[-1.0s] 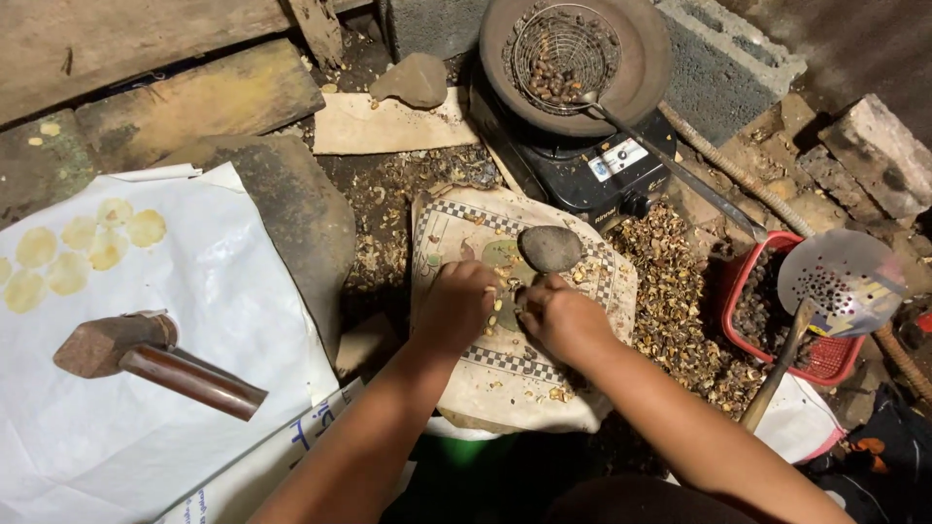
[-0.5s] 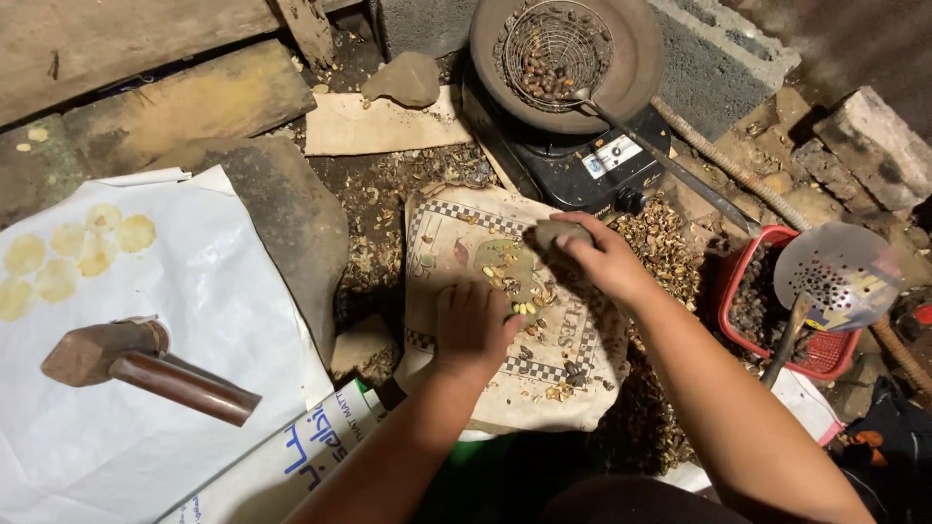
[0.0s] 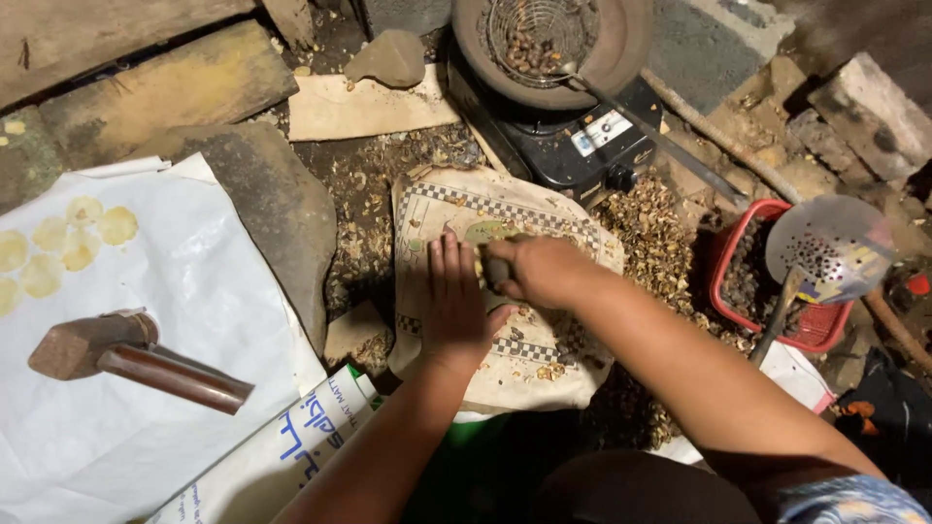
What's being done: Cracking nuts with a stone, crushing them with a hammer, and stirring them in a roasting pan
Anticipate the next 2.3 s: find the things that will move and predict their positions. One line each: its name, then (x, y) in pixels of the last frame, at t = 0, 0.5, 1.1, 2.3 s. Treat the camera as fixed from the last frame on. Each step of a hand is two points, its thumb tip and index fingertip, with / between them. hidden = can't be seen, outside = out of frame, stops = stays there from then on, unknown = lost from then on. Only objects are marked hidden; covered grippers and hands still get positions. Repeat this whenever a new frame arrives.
rounded grey stone: (501, 268) (568, 266) (583, 267) (583, 267)
pale yellow nut kernels: (482, 262) (482, 262) (482, 262) (440, 295)
left hand: (513, 309)/(468, 245) (452, 274)/(428, 232) (472, 291)/(472, 290) (433, 259)/(433, 277)
right hand: (509, 286)/(491, 254) (551, 276)/(555, 267) (514, 289)/(512, 279) (485, 275)/(495, 269)

